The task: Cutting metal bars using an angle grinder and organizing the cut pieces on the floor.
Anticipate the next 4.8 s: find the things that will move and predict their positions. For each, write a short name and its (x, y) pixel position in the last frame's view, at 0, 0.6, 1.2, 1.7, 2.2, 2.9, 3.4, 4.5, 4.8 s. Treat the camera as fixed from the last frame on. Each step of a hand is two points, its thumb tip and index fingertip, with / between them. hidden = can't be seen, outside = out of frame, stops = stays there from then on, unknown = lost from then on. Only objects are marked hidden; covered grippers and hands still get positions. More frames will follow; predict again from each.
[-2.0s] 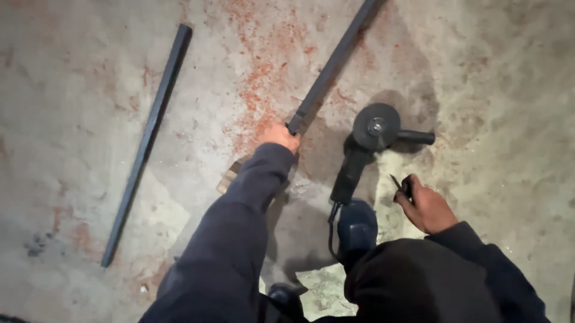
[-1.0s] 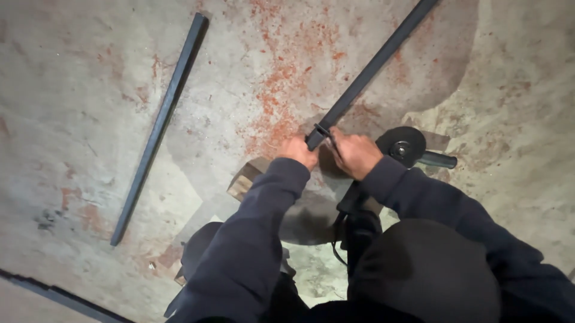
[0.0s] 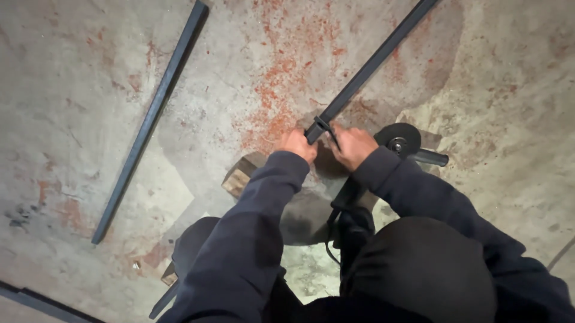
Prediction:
long dark square steel tube: (367, 72) (367, 72) (367, 72) (367, 72) (228, 144) (230, 176) (228, 189) (226, 185) (218, 194)
short dark square steel tube: (313, 134) (310, 145) (237, 205) (164, 153) (72, 206) stops
small flat metal strip: (322, 124) (334, 198) (446, 199) (406, 200) stops
left hand: (314, 141)/(305, 138) (311, 144)/(302, 138) (236, 215)/(226, 199) (176, 153)/(166, 146) (182, 231)/(170, 225) (141, 278)/(131, 277) (152, 274)/(142, 268) (150, 276)/(140, 282) (116, 280)/(112, 285)
right hand: (326, 139)/(330, 129) (338, 205)/(338, 202) (445, 195)/(463, 193) (367, 193)/(373, 190) (292, 125)/(282, 95) (240, 156)/(233, 151) (238, 200)/(209, 186) (218, 197)/(222, 181) (212, 201)/(217, 184)

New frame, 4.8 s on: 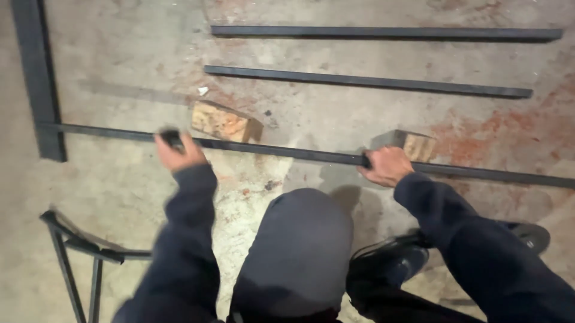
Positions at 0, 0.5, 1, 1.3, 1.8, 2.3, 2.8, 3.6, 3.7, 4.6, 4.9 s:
long dark square steel tube: (323, 157) (319, 145) (327, 147) (342, 150) (351, 147) (354, 154) (356, 150) (353, 159) stops
angle grinder: (512, 233) (512, 233) (512, 233) (512, 233) (512, 233) (512, 233) (512, 233) (512, 233) (512, 233) (501, 269) (509, 265)
yellowish wooden block: (225, 122) (227, 124) (237, 134) (247, 133) (243, 139) (234, 135) (226, 139) (219, 150) (219, 150) (231, 142) (242, 152)
left hand: (190, 133)/(179, 132) (218, 148)/(199, 117) (257, 161)/(219, 153) (263, 151)/(227, 121) (245, 123)/(209, 100) (241, 129)/(217, 107) (233, 131)/(211, 109) (210, 162)/(174, 152) (224, 184)/(186, 175) (232, 123)/(200, 109) (243, 138)/(219, 122)
right hand: (359, 169)/(369, 160) (363, 160)/(373, 153) (367, 160)/(377, 152) (381, 164)/(386, 140) (458, 168)/(475, 144) (460, 168)/(468, 155) (468, 170)/(476, 161) (489, 213)/(499, 210) (471, 233)/(477, 235) (477, 249)/(478, 250) (464, 258)/(471, 254)

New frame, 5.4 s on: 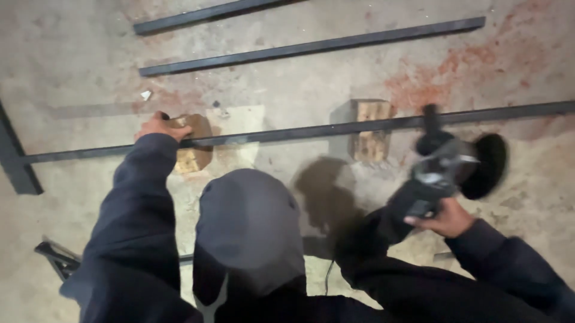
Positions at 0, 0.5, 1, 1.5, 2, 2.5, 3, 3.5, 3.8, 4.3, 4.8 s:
angle grinder: (431, 181) (522, 146) (507, 170) (477, 164) (467, 114) (437, 104) (433, 109) (433, 107) (432, 108) (429, 113) (428, 115)
yellowish wooden block: (191, 143) (327, 21) stops
left hand: (191, 131)/(165, 118) (337, 181)/(335, 115) (513, 213)/(481, 191) (453, 228)/(418, 194) (425, 203)/(403, 188) (412, 185)/(400, 182) (413, 185)/(403, 187) (415, 185)/(403, 188) (415, 184)/(404, 187) (415, 185)/(403, 191) (414, 186)/(402, 191)
right hand: (412, 221)/(411, 200) (477, 244)/(434, 226) (404, 226)/(402, 209) (428, 230)/(434, 199) (449, 166)/(452, 149) (427, 152)/(435, 141) (428, 155)/(436, 144) (427, 153)/(438, 143) (425, 154)/(435, 144) (422, 158)/(431, 147) (421, 157)/(432, 146)

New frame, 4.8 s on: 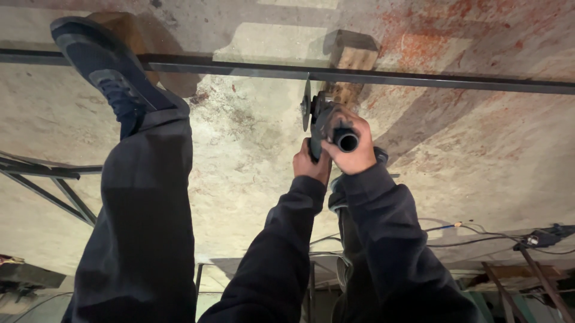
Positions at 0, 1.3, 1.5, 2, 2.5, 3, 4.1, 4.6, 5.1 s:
angle grinder: (322, 125) (325, 113) (325, 112) (321, 119) (326, 122) (325, 113) (324, 118) (323, 121) (320, 123)
left hand: (327, 146)/(318, 145) (334, 141)/(322, 136) (333, 138)/(323, 139) (332, 142)/(319, 147) (334, 142)/(322, 148) (334, 134)/(325, 139) (332, 139)/(321, 146) (331, 140)/(321, 148) (329, 148)/(312, 147)
right hand: (323, 143)/(335, 136) (327, 133)/(339, 124) (329, 126)/(343, 104) (326, 131)/(352, 107) (329, 130)/(343, 111) (328, 119)/(350, 94) (328, 117)/(347, 92) (327, 118)/(345, 95) (322, 118)/(341, 95)

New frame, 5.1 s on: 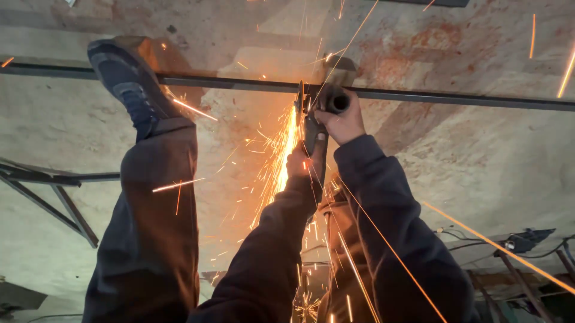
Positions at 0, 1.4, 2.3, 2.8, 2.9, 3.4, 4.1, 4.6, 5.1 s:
angle grinder: (314, 117) (299, 130) (306, 136) (284, 105) (297, 103) (312, 115) (302, 111) (303, 107) (301, 104)
left hand: (323, 141)/(307, 141) (304, 140)/(297, 145) (310, 144)/(299, 152) (321, 132)/(307, 142) (320, 131)/(306, 140) (317, 132)/(304, 139) (310, 131)/(301, 137) (311, 128)/(300, 134) (310, 125)/(303, 133)
right hand: (316, 112)/(334, 90) outside outside outside outside (320, 127)/(327, 104) (307, 120)/(315, 102) (307, 114)/(322, 93) (307, 107)/(318, 85)

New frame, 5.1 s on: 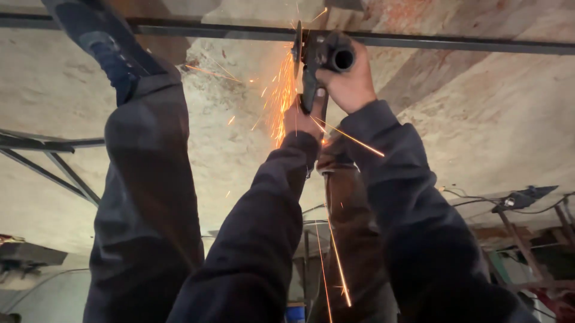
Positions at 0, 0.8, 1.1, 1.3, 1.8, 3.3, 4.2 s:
right hand: (320, 71)/(332, 45) (316, 62)/(323, 44) (316, 63)/(324, 43) (317, 64)/(321, 50) (316, 65)/(322, 51) (319, 66)/(328, 53) (314, 64)/(320, 49)

